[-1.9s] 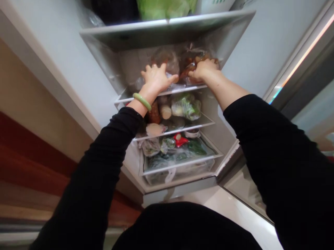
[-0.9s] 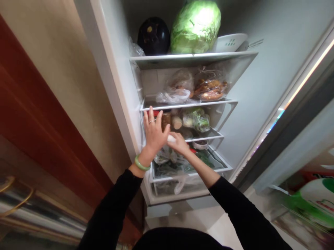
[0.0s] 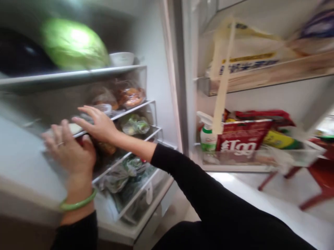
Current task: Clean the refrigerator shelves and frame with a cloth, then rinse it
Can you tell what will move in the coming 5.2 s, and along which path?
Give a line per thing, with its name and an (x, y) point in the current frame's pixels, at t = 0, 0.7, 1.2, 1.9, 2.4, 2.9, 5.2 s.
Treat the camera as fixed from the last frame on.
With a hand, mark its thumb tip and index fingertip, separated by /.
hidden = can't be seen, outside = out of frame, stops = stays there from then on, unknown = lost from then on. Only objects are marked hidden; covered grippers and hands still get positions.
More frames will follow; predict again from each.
green and white spray bottle: (208, 135) (208, 135) (208, 135) (208, 135) (205, 135) (220, 139) hidden
refrigerator door: (256, 90) hidden hidden (304, 62) (324, 58) (324, 58) outside
left hand: (90, 138)/(69, 118) (162, 144)/(162, 145) (169, 167)/(165, 166) (146, 184)/(144, 181) (147, 184)/(145, 181) unknown

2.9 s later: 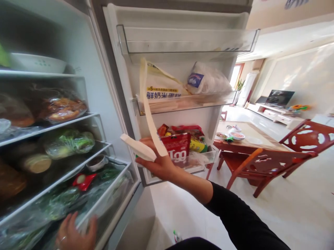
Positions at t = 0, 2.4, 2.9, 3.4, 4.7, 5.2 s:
green and white spray bottle: (149, 156) hidden hidden outside (223, 249) (248, 179)
refrigerator door: (180, 101) (225, 137) (204, 167) hidden (118, 194) (118, 194)

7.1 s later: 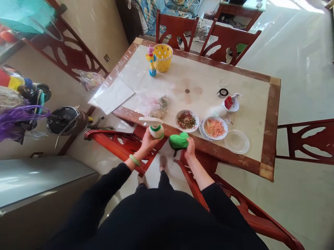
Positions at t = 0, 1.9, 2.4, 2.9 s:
green and white spray bottle: (156, 129) (169, 111) stops
green and black cloth: (178, 142) hidden (157, 122) (157, 122)

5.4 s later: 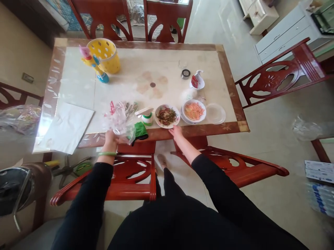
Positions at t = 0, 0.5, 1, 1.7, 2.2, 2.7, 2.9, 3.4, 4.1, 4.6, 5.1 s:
green and black cloth: (140, 131) (140, 131) (140, 131) (140, 131) (140, 131) (140, 131) (140, 131) (140, 131) (140, 131) (140, 131) (156, 143)
clear plastic bag with red print: (119, 121) (118, 124) (116, 127) (116, 127) (115, 129) (112, 131) (112, 131) (112, 131) (112, 131) (108, 131) (117, 132)
small clear bag of greenish food: (129, 109) (129, 109) (129, 109) (129, 109) (129, 109) (129, 109) (129, 109) (129, 109) (129, 109) (129, 109) (126, 117)
white dish of shredded carrots: (194, 111) (194, 111) (194, 111) (195, 111) (196, 113) (177, 115) (170, 115) stops
white dish of dark stir-fry: (167, 116) (169, 119) (170, 119) (170, 119) (170, 119) (163, 122) (169, 125) (168, 125) (170, 127) stops
right hand: (173, 126)/(173, 125) (174, 127)/(175, 125) (196, 123)/(195, 121) (196, 123)/(196, 121) (198, 125)/(199, 124) unknown

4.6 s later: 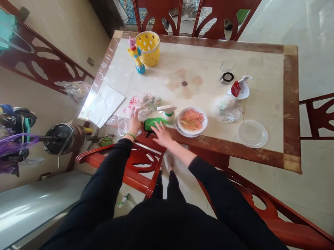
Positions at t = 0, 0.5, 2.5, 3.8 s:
green and black cloth: (153, 124) (169, 142) (230, 157) outside
clear plastic bag with red print: (130, 117) (137, 119) (177, 219) outside
white dish of shredded carrots: (192, 121) (192, 121) (198, 152) outside
white dish of dark stir-fry: (189, 131) (189, 131) (199, 170) hidden
left hand: (140, 122)/(137, 110) (142, 127)/(140, 116) (172, 166)/(172, 149) outside
right hand: (154, 140)/(151, 129) (174, 145)/(169, 142) (228, 152)/(215, 146) outside

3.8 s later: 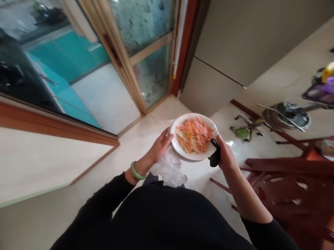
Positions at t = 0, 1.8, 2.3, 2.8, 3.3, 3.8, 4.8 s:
green and black cloth: (215, 153) (75, 14) (82, 4) outside outside outside (117, 4)
clear plastic bag with red print: (170, 169) (61, 33) (70, 15) (76, 1) outside outside outside
white dish of shredded carrots: (194, 135) (69, 18) (77, 5) outside outside outside (113, 4)
left hand: (174, 134)/(177, 127) (55, 14)/(62, 22) unknown
right hand: (217, 135)/(209, 141) (73, 13)/(77, 19) (80, 1)/(83, 8) outside outside outside unknown

